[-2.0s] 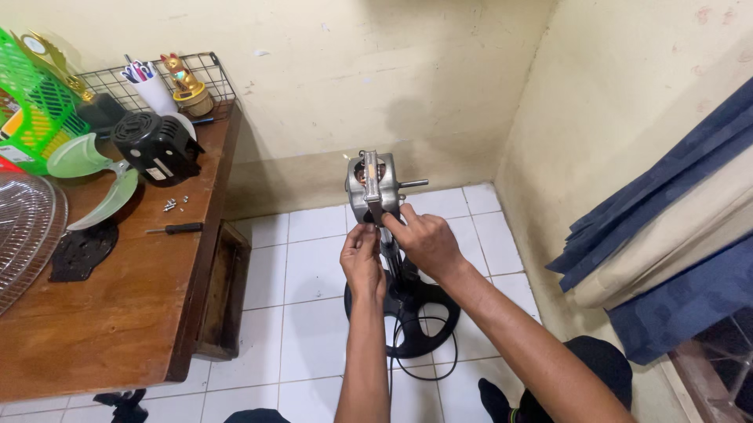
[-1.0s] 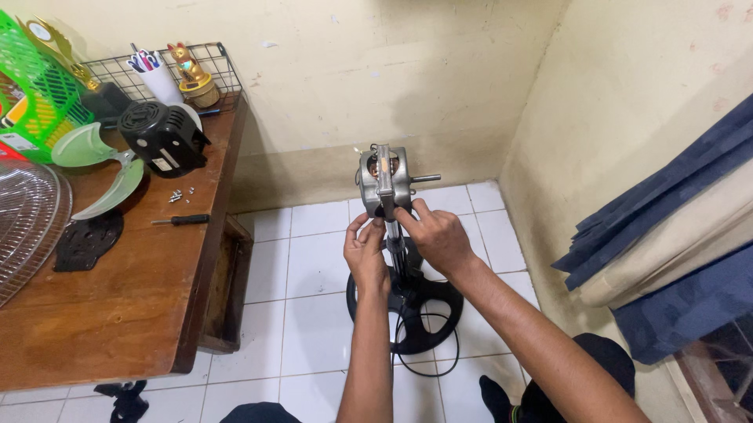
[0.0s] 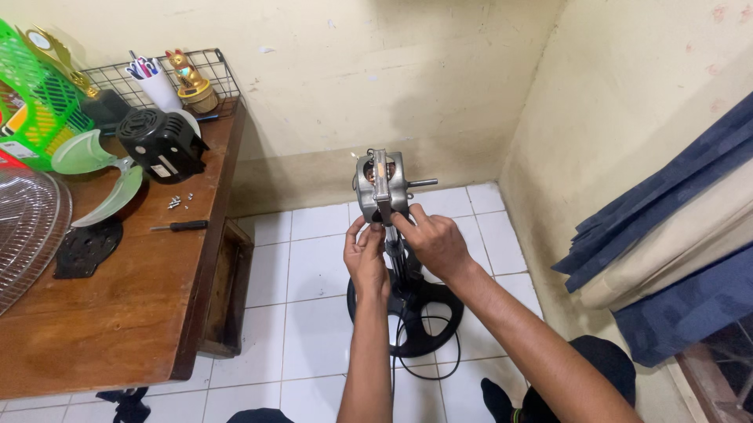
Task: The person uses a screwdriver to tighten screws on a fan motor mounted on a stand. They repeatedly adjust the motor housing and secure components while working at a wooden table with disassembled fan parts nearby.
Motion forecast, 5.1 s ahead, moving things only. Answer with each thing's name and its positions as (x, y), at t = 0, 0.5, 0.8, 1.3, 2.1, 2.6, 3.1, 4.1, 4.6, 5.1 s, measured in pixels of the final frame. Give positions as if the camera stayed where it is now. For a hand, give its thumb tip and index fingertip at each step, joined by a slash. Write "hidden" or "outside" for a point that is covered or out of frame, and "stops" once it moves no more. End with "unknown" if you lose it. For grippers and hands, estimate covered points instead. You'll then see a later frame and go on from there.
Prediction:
left hand: (377, 225)/(365, 217) (378, 225)/(368, 217) (381, 228)/(368, 218) (376, 225)/(384, 223) stops

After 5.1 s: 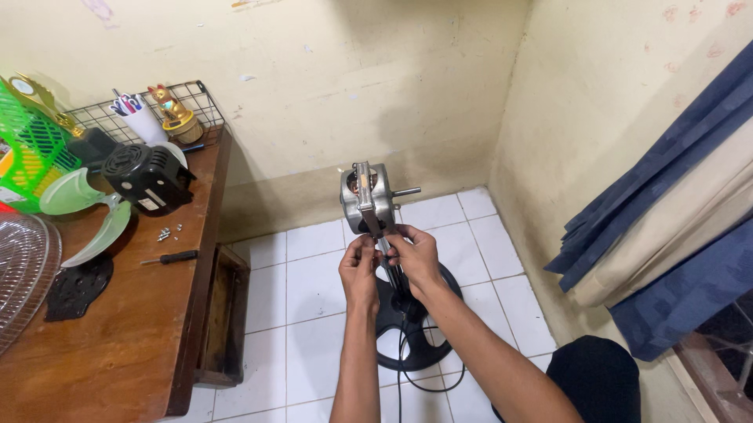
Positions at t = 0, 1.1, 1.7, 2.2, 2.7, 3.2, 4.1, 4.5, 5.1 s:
left hand: (370, 240)/(373, 237) (369, 238)/(371, 236) (367, 239)/(371, 235) (367, 238)/(373, 237) (367, 236)/(371, 233) (362, 236)/(368, 234) (368, 235)/(372, 235) (366, 234)/(371, 235) (361, 251)/(359, 242)
right hand: (386, 233)/(385, 232) (387, 234)/(384, 231) (385, 232)/(383, 231) (386, 232)/(384, 231) (387, 233)/(384, 232) (386, 232)/(384, 231) (387, 233)/(385, 231) (387, 233)/(385, 231) (409, 250)/(411, 235)

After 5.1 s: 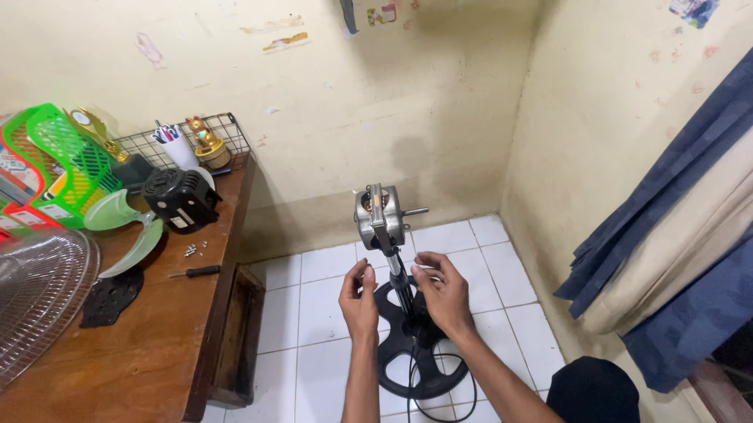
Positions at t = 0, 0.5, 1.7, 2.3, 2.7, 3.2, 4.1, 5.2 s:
black-handled screwdriver: (196, 271) (196, 271) (196, 271) (186, 268) (193, 266) (225, 282) (364, 303) (431, 261)
left hand: (370, 268)/(368, 260) (369, 320)/(337, 295) (205, 302)/(176, 292) (194, 301)/(182, 293) (195, 301)/(181, 294) (196, 305)/(183, 298) (345, 299)/(339, 291) (374, 205)/(359, 188)
right hand: (414, 267)/(418, 253) (400, 321)/(405, 284) (225, 314)/(219, 280) (192, 280)/(186, 264) (196, 273)/(192, 263) (225, 287)/(223, 275) (386, 316)/(379, 300) (436, 266)/(433, 258)

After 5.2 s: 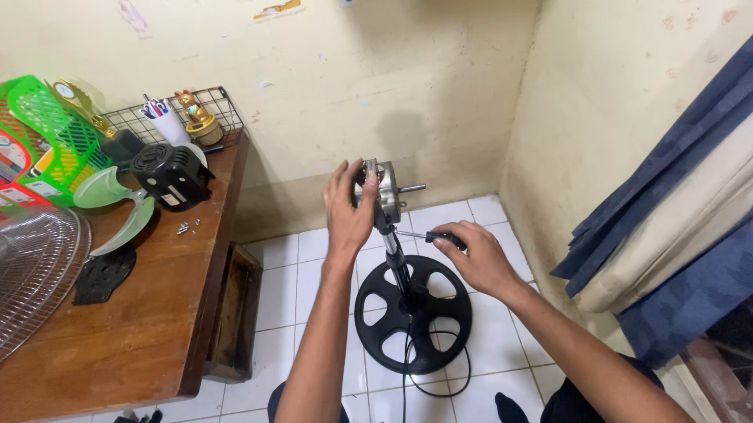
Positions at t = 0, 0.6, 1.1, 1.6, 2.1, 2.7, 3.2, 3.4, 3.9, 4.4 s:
black-handled screwdriver: (432, 237) (429, 224) (426, 225) (426, 226) (426, 226) (424, 226) (423, 218) (423, 223) stops
left hand: (375, 179)/(360, 162) (371, 188)/(363, 170) (372, 188)/(363, 171) (372, 188)/(363, 171) (372, 188)/(363, 170) (371, 187)/(361, 169) (372, 194)/(366, 172) stops
right hand: (438, 241)/(434, 234) (434, 230)/(432, 223) (432, 230)/(430, 222) (432, 231)/(430, 224) (432, 230)/(430, 223) (429, 236)/(425, 222) (428, 216)/(429, 214) (425, 216)/(432, 220) (426, 228)/(432, 221) (423, 233)/(431, 222)

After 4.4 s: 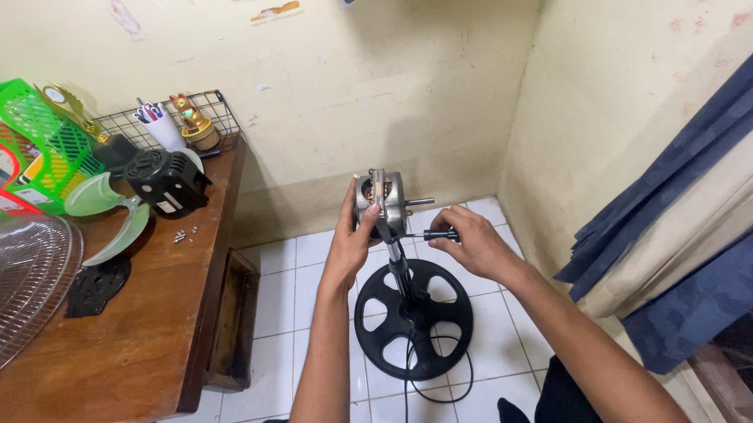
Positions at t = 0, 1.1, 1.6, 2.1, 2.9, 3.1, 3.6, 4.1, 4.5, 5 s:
left hand: (375, 205)/(355, 180) (371, 235)/(383, 237) (383, 237)/(383, 238) (356, 226)/(340, 213) (364, 198)/(357, 174) (362, 200)/(355, 176) stops
right hand: (430, 243)/(438, 231) (436, 246)/(438, 230) (436, 225)/(442, 230) (431, 241)/(439, 227) (430, 246)/(437, 226) (433, 240)/(441, 231) (433, 235)/(439, 237) (431, 233)/(441, 241) (428, 239)/(441, 237) (427, 245)/(435, 230)

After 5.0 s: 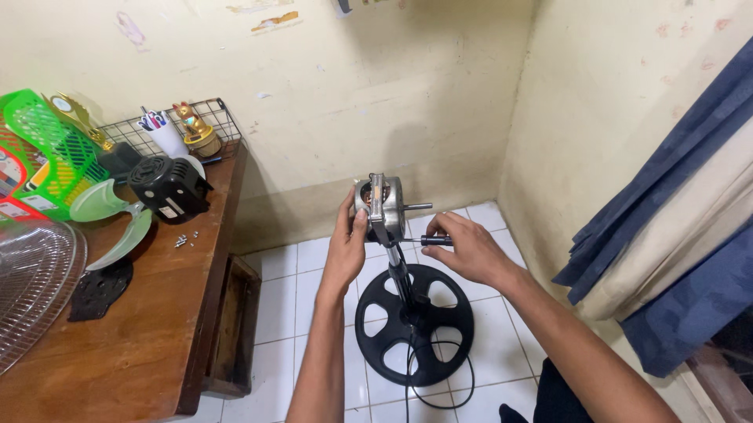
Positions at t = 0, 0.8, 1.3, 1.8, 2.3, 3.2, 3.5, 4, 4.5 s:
right hand: (424, 249)/(431, 234) (422, 245)/(428, 248) (420, 250)/(433, 237) (412, 245)/(443, 263) (414, 246)/(437, 250) (413, 246)/(432, 253) (412, 258)/(430, 245) (410, 250)/(433, 248) (409, 248)/(437, 257)

